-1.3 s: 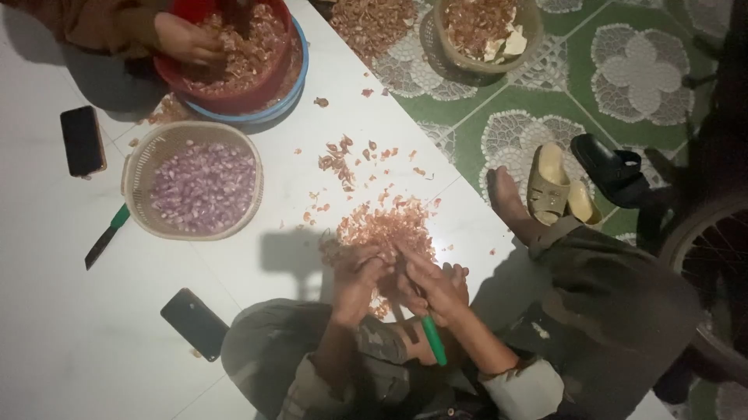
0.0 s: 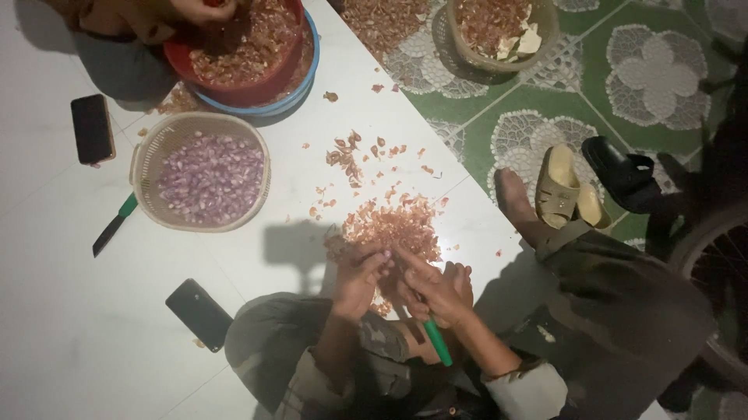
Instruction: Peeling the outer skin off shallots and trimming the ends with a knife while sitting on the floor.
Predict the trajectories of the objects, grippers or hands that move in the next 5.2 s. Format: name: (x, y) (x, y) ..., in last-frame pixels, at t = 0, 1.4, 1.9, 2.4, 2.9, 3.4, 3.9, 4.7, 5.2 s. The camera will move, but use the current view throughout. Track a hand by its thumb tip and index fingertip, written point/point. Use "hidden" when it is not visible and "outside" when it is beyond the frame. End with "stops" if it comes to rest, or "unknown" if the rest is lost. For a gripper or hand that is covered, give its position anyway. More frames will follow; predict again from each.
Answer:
green-handled knife: (425, 316) (433, 293) (438, 297) (435, 287) (432, 283) (429, 300) (428, 304) (423, 307) (423, 313)
left hand: (386, 254)/(383, 248) (371, 169)/(374, 187) (369, 242)/(375, 233) (405, 106)/(408, 100) (366, 151)/(374, 163) (392, 264)/(399, 260) (390, 253)/(396, 252) (395, 251)/(400, 241) (400, 253)/(394, 249)
right hand: (406, 274)/(394, 249) (422, 245)/(418, 231) (436, 249)/(429, 237) (437, 241)/(430, 228) (428, 235)/(425, 233) (424, 252)/(419, 249) (421, 258)/(425, 248) (415, 261)/(410, 247) (410, 268)/(401, 249)

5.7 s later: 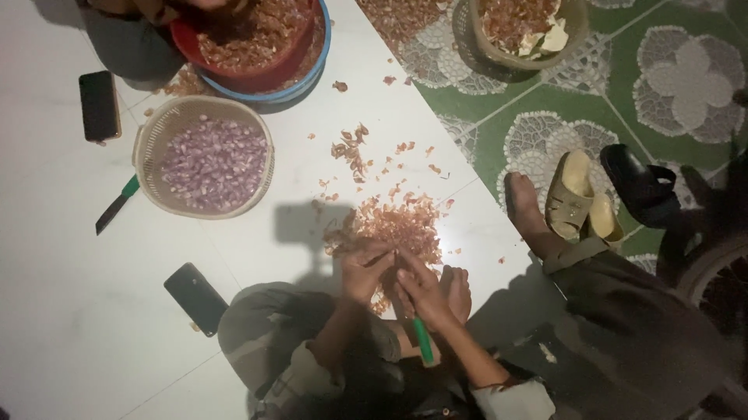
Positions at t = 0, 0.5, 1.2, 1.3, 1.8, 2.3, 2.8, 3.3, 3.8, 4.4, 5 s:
right hand: (401, 271)/(396, 246) (400, 268)/(397, 245) (406, 265)/(400, 252) (406, 264)/(401, 252) (407, 262)/(404, 255) (407, 263)/(401, 248) (408, 265)/(402, 248) (405, 267)/(401, 247) (411, 261)/(407, 244) (412, 269)/(400, 255) (410, 271)/(401, 253)

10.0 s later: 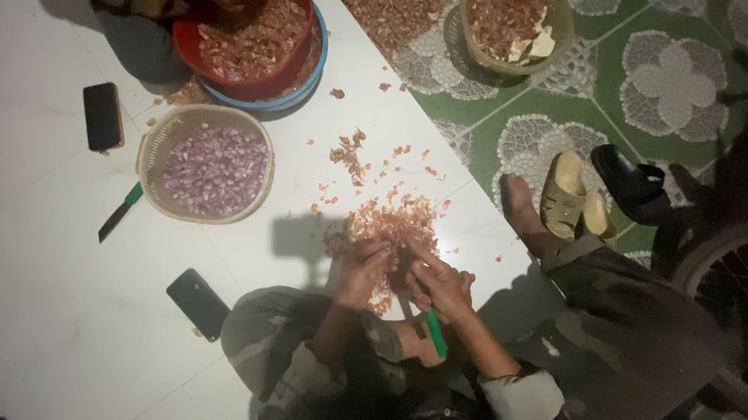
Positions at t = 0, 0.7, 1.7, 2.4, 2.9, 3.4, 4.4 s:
green-handled knife: (429, 307) (426, 314) (428, 314) (427, 304) (388, 271) (380, 220) (425, 304)
small shallot: (388, 249) (392, 253) (390, 251) (408, 269) hidden hidden hidden
left hand: (386, 253)/(390, 246) (390, 255)/(392, 247) (389, 256)/(391, 249) (409, 274)/(409, 264) (384, 269)/(382, 266) (370, 263)/(367, 257) (351, 155)/(354, 151)
right hand: (415, 265)/(407, 242) (410, 268)/(398, 250) (411, 266)/(396, 250) (406, 267)/(410, 246) (359, 234)/(363, 208) (325, 175)/(332, 113) (405, 268)/(412, 239)

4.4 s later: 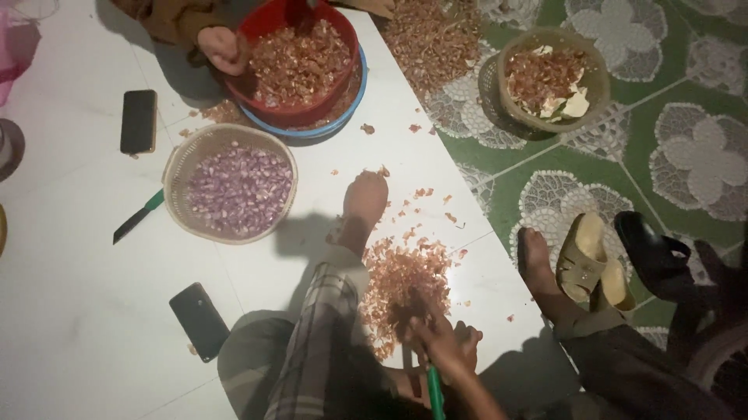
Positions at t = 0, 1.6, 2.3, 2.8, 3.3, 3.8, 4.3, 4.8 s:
left hand: (372, 193)/(376, 189) (396, 303)/(402, 313) (406, 299)/(411, 316) (406, 304)/(410, 292) (403, 304)/(409, 290) (405, 304)/(408, 291) (412, 303)/(411, 294) (411, 302)/(405, 294)
right hand: (414, 321)/(424, 290) (426, 325)/(421, 303) (426, 321)/(420, 303) (427, 316)/(425, 302) (429, 316)/(422, 298) (420, 323)/(412, 298) stops

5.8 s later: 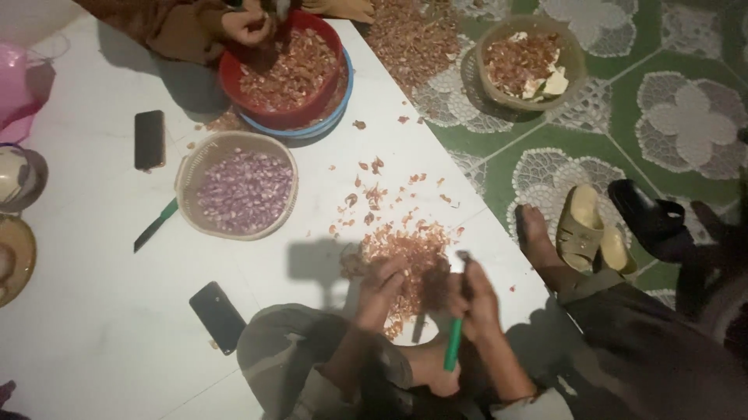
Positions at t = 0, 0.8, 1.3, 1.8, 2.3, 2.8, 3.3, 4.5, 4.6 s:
green-handled knife: (458, 315) (432, 339) stops
right hand: (468, 264)/(457, 268) (419, 292)/(414, 272) (418, 290)/(411, 276) (422, 287)/(412, 270) (415, 290)/(408, 268) (418, 288)/(409, 268) stops

